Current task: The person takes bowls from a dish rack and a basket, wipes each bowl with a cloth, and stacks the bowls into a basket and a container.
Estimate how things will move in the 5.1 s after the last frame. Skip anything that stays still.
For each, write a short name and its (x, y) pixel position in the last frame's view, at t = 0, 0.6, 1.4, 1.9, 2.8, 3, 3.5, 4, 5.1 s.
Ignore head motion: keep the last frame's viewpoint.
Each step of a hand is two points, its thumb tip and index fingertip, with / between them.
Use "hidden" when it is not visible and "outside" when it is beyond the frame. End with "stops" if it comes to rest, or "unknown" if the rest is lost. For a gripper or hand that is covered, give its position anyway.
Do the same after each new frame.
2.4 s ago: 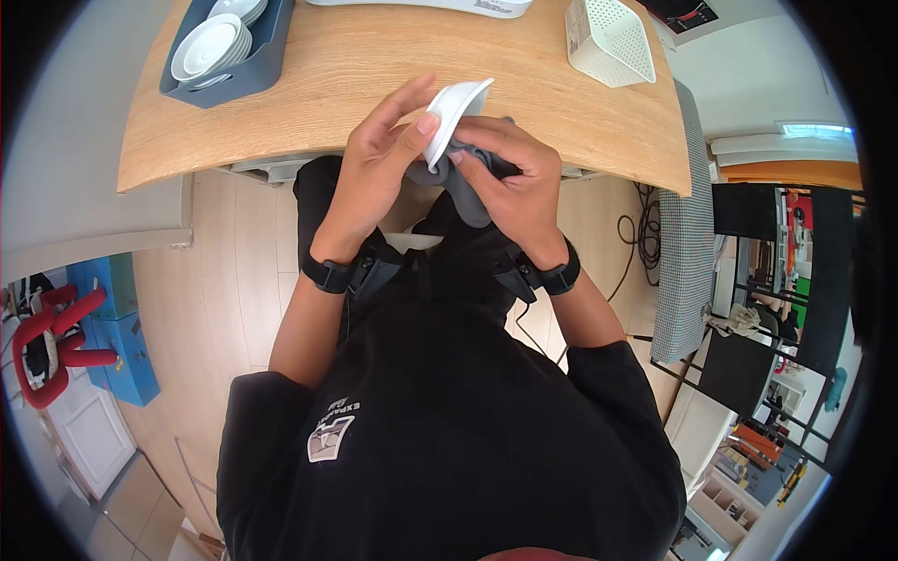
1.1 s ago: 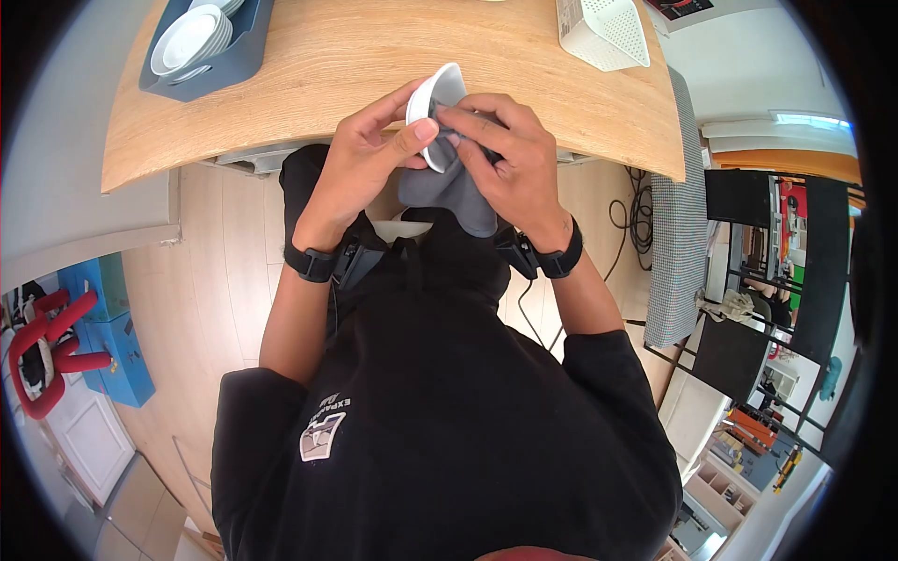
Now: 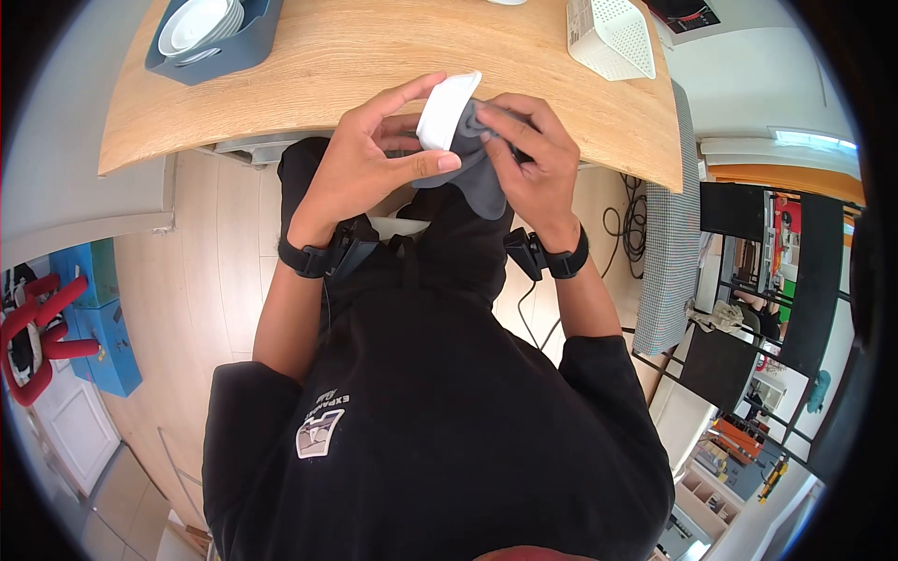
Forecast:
small white square bowl: (449, 112) (431, 89) (443, 99) (434, 122) outside outside outside outside outside
gray cloth: (474, 161) (462, 170) (448, 179) (475, 156) (606, 112) stops
left hand: (458, 164)/(442, 78) (434, 119)/(420, 62) (454, 133)/(443, 76) (421, 119)/(431, 101) outside outside outside outside outside
right hand: (489, 138)/(474, 111) (479, 145)/(459, 123) (467, 149)/(452, 127) (496, 134)/(483, 111) (614, 110)/(620, 95) stops

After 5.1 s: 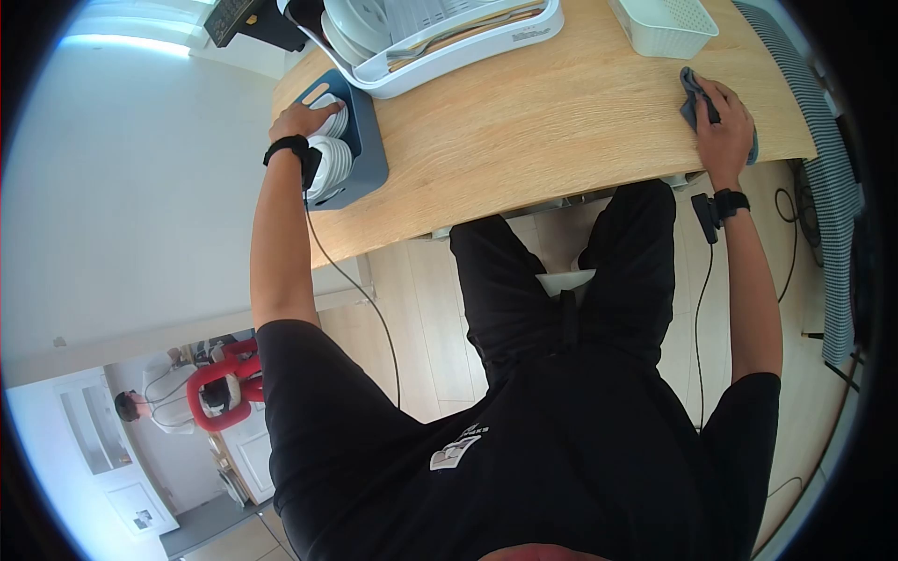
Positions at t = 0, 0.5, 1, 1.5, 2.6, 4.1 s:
small white square bowl: outside outside outside outside (506, 178) (471, 168)
gray cloth: (700, 101) (701, 104) (700, 102) (701, 102) (631, 114) (515, 223)
left hand: (341, 106)/(306, 113) (396, 42)/(374, 35) (505, 15)/outside outside (494, 210)/(489, 188) (465, 201)/(477, 185)
right hand: (703, 98)/(697, 75) (701, 98)/(697, 78) (701, 99)/(697, 78) (702, 99)/(698, 79) (635, 74)/(632, 45) (532, 209)/(492, 205)

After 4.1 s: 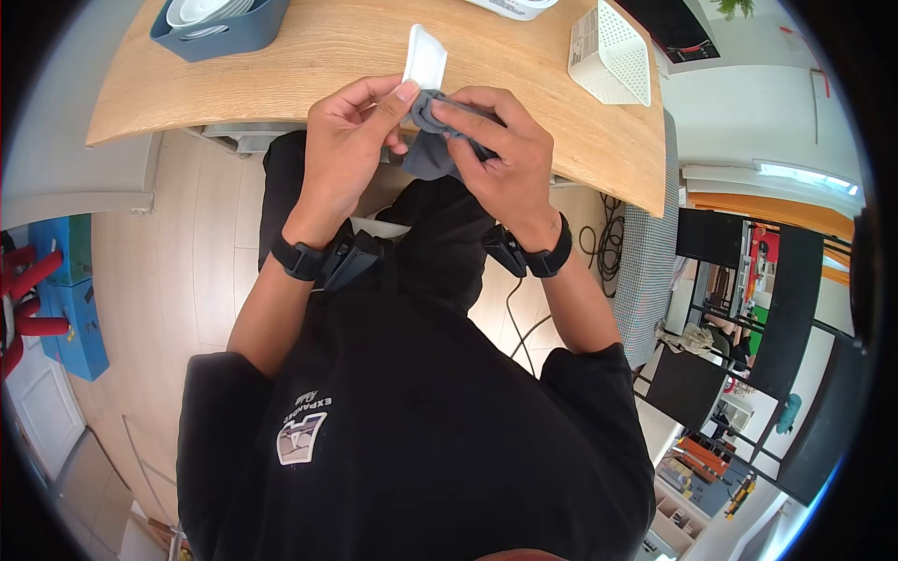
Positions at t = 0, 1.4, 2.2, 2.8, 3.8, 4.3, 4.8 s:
small white square bowl: (424, 65) (412, 96) (412, 81) (417, 107) (620, 327) (432, 116) (441, 152)
gray cloth: (439, 137) (457, 149) (475, 143) (460, 147) (507, 111) (455, 182) (466, 176)
left hand: (411, 88)/(416, 83) (381, 83)/(401, 95) (367, 72)/(396, 78) (401, 106)/(407, 107) (596, 314)/(597, 272) (413, 87)/(426, 97) (455, 129)/(455, 103)
right hand: (458, 133)/(434, 107) (476, 120)/(455, 93) (493, 117)/(481, 86) (477, 123)/(453, 91) (522, 121)/(521, 91) (482, 149)/(469, 113) (474, 148)/(452, 124)

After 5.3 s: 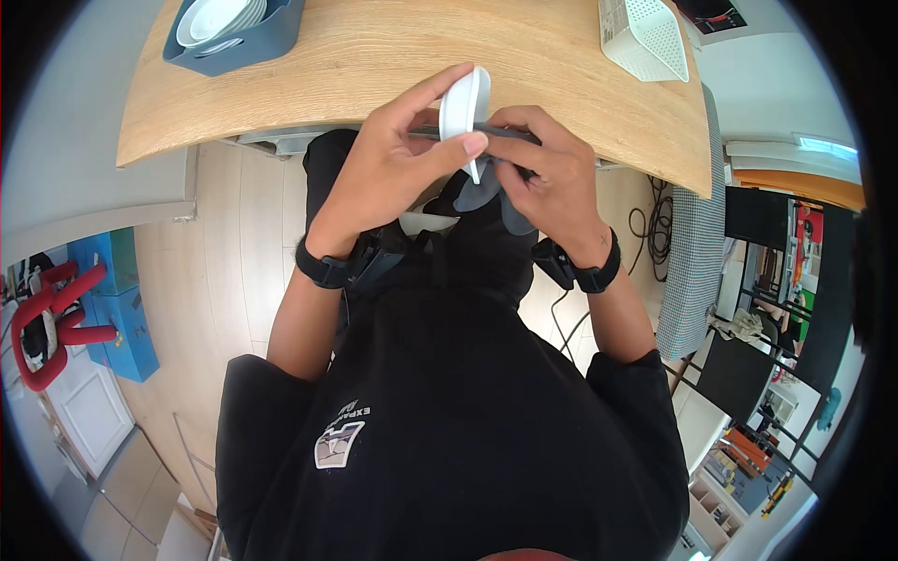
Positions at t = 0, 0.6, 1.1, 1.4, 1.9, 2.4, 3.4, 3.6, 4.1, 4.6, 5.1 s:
small white square bowl: (464, 118) (483, 139) (434, 101) (454, 146) (455, 145) (497, 177) (386, 148) (361, 149) (335, 130) (283, 74) outside
gray cloth: (498, 175) (514, 147) (510, 168) (533, 152) (517, 163) (455, 237) (653, 141) (712, 152) (664, 139) stops
left hand: (484, 139)/(471, 70) (485, 167)/(484, 85) (391, 97)/(419, 67) (424, 106)/(457, 103) (448, 106)/(450, 106) (484, 131)/(459, 131) (366, 124)/(365, 126) (343, 131)/(346, 133) (313, 116)/(319, 118) (237, 66)/(261, 62) outside
right hand: (506, 153)/(478, 135) (522, 140)/(512, 122) (528, 150)/(522, 128) (539, 137)/(540, 116) (513, 141)/(519, 117) (481, 172)/(489, 136) (689, 124)/(700, 115) (734, 141)/(743, 140) (651, 125)/(657, 111) (652, 118)/(659, 106) (651, 117)/(658, 105)

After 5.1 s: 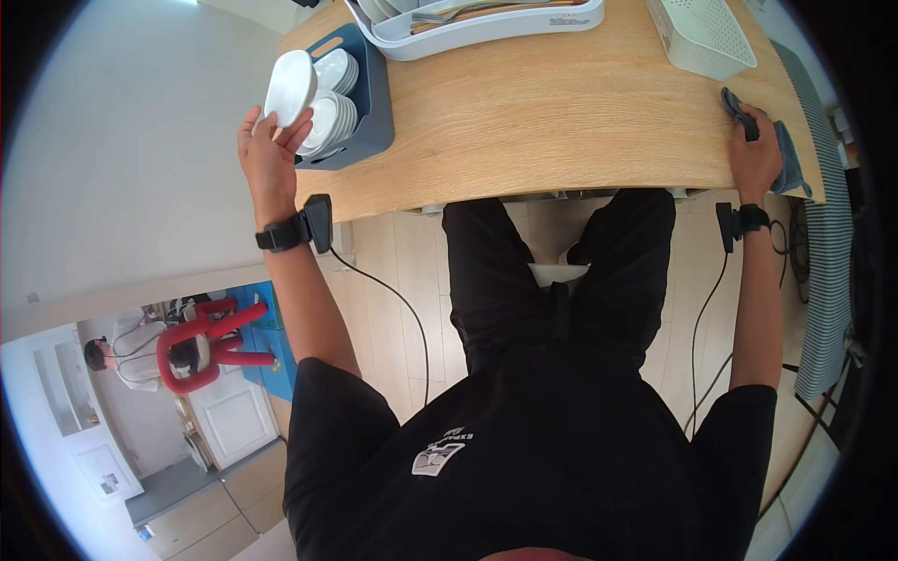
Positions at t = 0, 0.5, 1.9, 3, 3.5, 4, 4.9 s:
small white square bowl: (289, 88) (316, 69) (327, 66) stops
small white square bowl: outside outside outside outside outside outside (499, 121)
gray cloth: (763, 140) (764, 141) (768, 142) (776, 150) (782, 153) (780, 151) (775, 149)
left hand: (269, 115)/(268, 105) (310, 72)/(312, 79) (352, 83)/(329, 83) outside outside outside (498, 153)/(490, 146)

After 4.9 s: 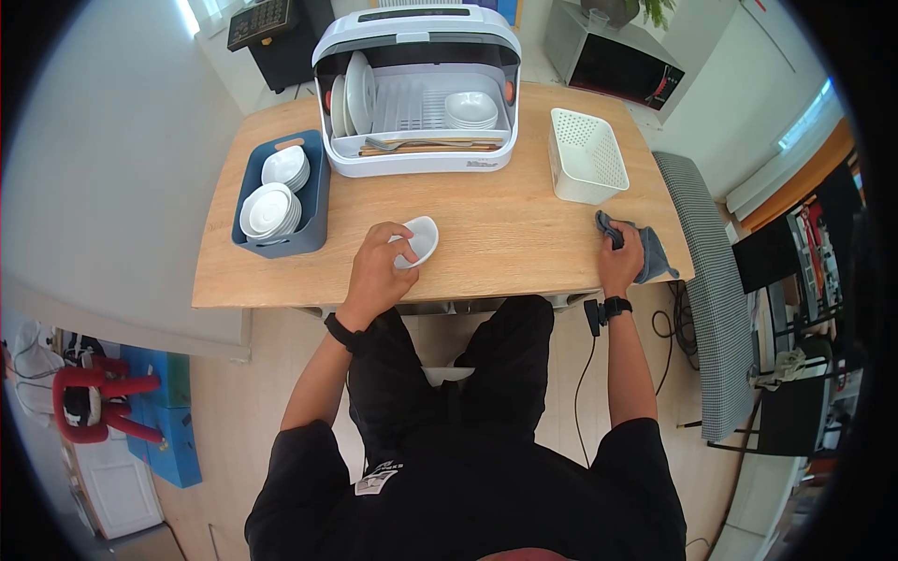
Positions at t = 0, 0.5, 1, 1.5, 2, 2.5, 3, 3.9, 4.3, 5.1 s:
small white square bowl: (415, 241) (414, 246) (417, 242) (416, 260) (440, 269) (446, 274) (401, 239) (429, 294) (403, 259) (432, 299)
gray cloth: (638, 250) (636, 249) (635, 249) (626, 238) (470, 267) (476, 274) (453, 296) (469, 283) (454, 303) (467, 294)
left hand: (412, 266)/(407, 260) (414, 276)/(408, 269) (429, 269)/(414, 225) (428, 289)/(406, 234) (447, 299)/(434, 236) (446, 319)/(429, 237) (425, 278)/(378, 209) (433, 344)/(413, 248) (420, 300)/(377, 222) (434, 342)/(417, 258)
right hand: (611, 239)/(614, 224) (610, 238)/(614, 224) (610, 239)/(613, 224) (611, 229)/(613, 215) (484, 243)/(458, 231) (482, 252)/(459, 234) (467, 277)/(448, 260) (473, 269)/(449, 249) (462, 281)/(446, 262) (466, 280)/(447, 260)

